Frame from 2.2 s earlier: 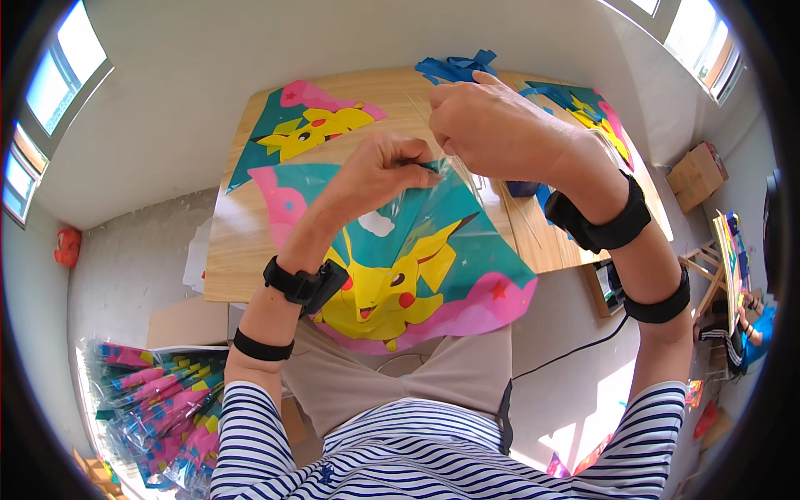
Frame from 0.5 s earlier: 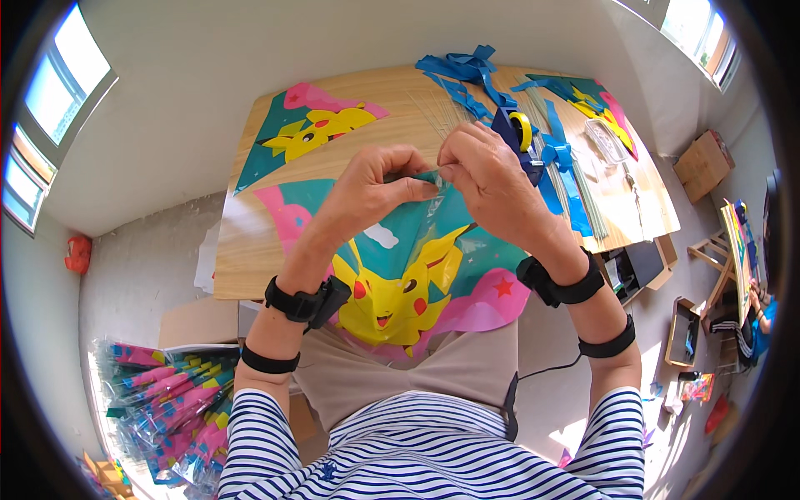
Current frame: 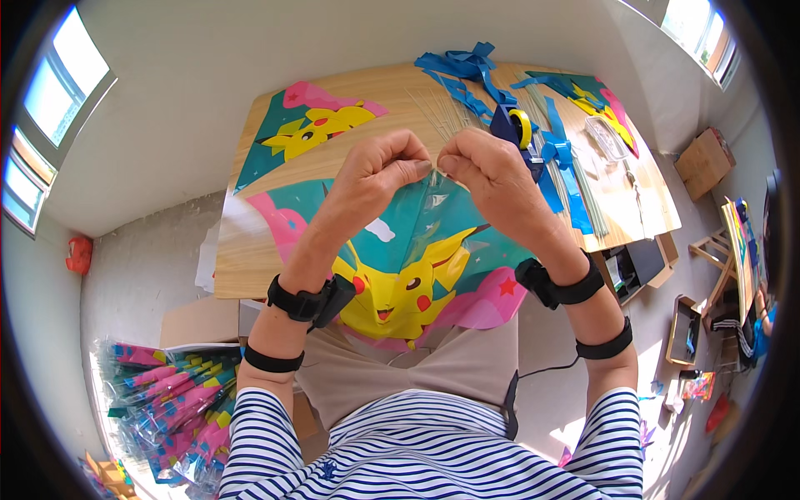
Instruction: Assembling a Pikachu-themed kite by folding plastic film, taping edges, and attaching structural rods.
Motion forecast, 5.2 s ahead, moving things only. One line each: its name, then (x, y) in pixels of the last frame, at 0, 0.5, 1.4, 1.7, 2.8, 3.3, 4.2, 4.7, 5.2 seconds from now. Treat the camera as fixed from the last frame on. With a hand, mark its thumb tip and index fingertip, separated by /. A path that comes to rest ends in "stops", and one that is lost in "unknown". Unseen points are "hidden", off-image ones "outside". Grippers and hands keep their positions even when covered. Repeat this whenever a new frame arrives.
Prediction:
teal and pink Pikachu kite sheet: (395, 262) (394, 261) (389, 259) (389, 261) (386, 261) (387, 262) (387, 262) (386, 260) (390, 234)
left hand: (424, 167)/(422, 173) (424, 180)/(423, 168) (419, 177)/(420, 158) (415, 171)/(419, 152) (411, 172)/(417, 159) (411, 181)/(417, 156) (415, 187)/(422, 161) (390, 175)/(398, 151) (367, 150)/(362, 130)
right hand: (452, 164)/(457, 170) (441, 173)/(447, 173) (438, 177)/(442, 173) (435, 179)/(436, 175) (431, 176)/(435, 177) (432, 175)/(436, 178) (433, 195)/(437, 190) (458, 217)/(466, 205) (496, 227)/(498, 232)

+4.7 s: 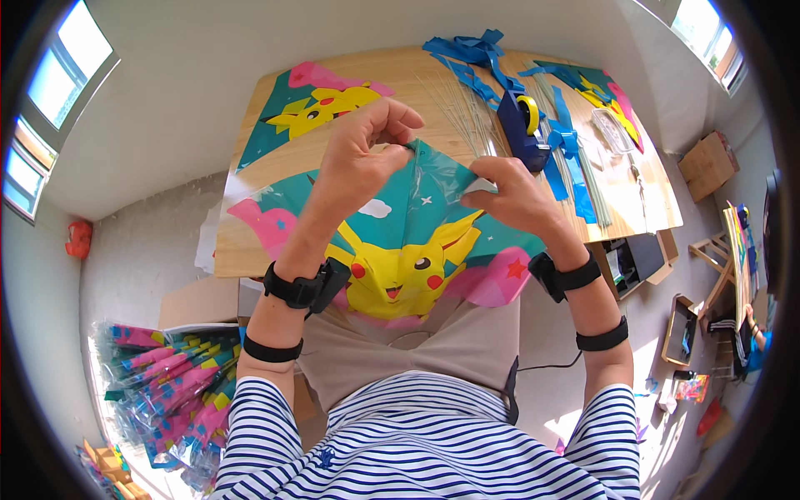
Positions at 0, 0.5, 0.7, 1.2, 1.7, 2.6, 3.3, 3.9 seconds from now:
teal and pink Pikachu kite sheet: (398, 242) (403, 215) (414, 203) (451, 182) (326, 213) (330, 206) (324, 208) (320, 202)
left hand: (406, 154)/(416, 129) (383, 127)/(379, 105) (465, 227)/(460, 182) (375, 136)/(371, 88) (234, 158)/(236, 144) (282, 175)/(270, 151) (332, 222)/(313, 192) (231, 238)/(204, 232)
right hand: (471, 200)/(480, 189) (510, 213)/(510, 218) (503, 182)/(495, 190) (606, 152)/(580, 154) (462, 210)/(473, 189) (446, 238)/(444, 227) (430, 267)/(432, 231) (459, 258)/(455, 226)

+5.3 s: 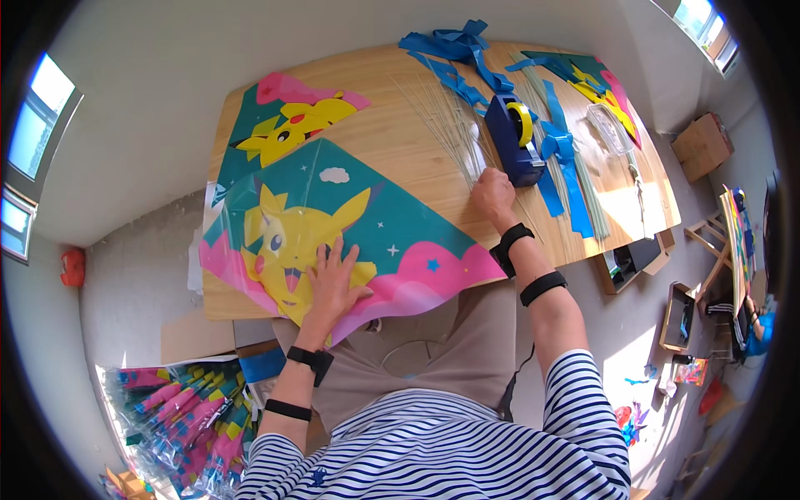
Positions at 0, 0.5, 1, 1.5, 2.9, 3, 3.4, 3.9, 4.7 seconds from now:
teal and pink Pikachu kite sheet: (312, 227) (312, 229) (307, 238) (309, 243) (313, 250) (312, 247) (312, 247) (313, 249) (320, 250)
thin pale kite rod: (468, 147) (481, 146) (432, 211) (430, 215) (432, 228) (436, 230) (446, 233) (441, 231) (432, 224)
left hand: (368, 295)/(356, 250) (367, 294)/(355, 249) (361, 281)/(345, 246) (263, 294)/(247, 290) (355, 260)/(349, 245) (371, 254)/(363, 236) (367, 258)/(354, 228) (394, 227)/(396, 215) (405, 214)/(407, 208)
right hand: (482, 183)/(481, 183) (502, 179)/(497, 177) (463, 243)/(463, 243) (465, 241)/(467, 240) (471, 256)/(471, 257) (473, 258)/(474, 259) (484, 256)/(484, 259) (486, 260)/(486, 260) (490, 269)/(494, 265)

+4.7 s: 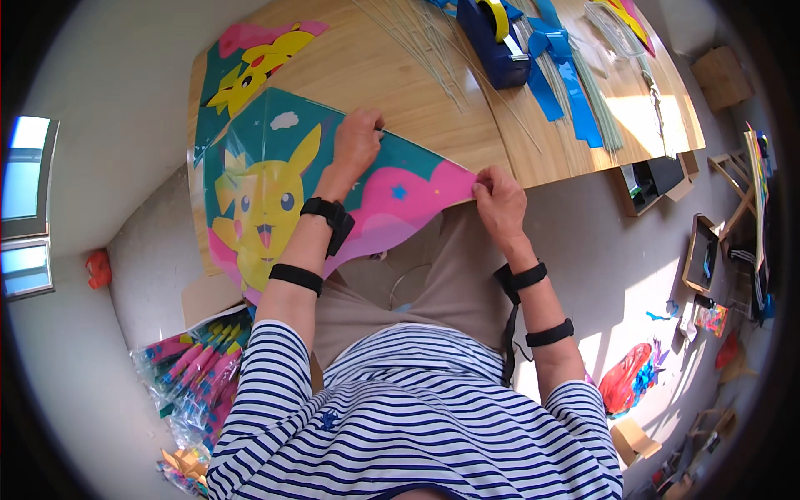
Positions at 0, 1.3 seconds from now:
left hand: (378, 133)/(378, 127) (387, 147)/(388, 141)

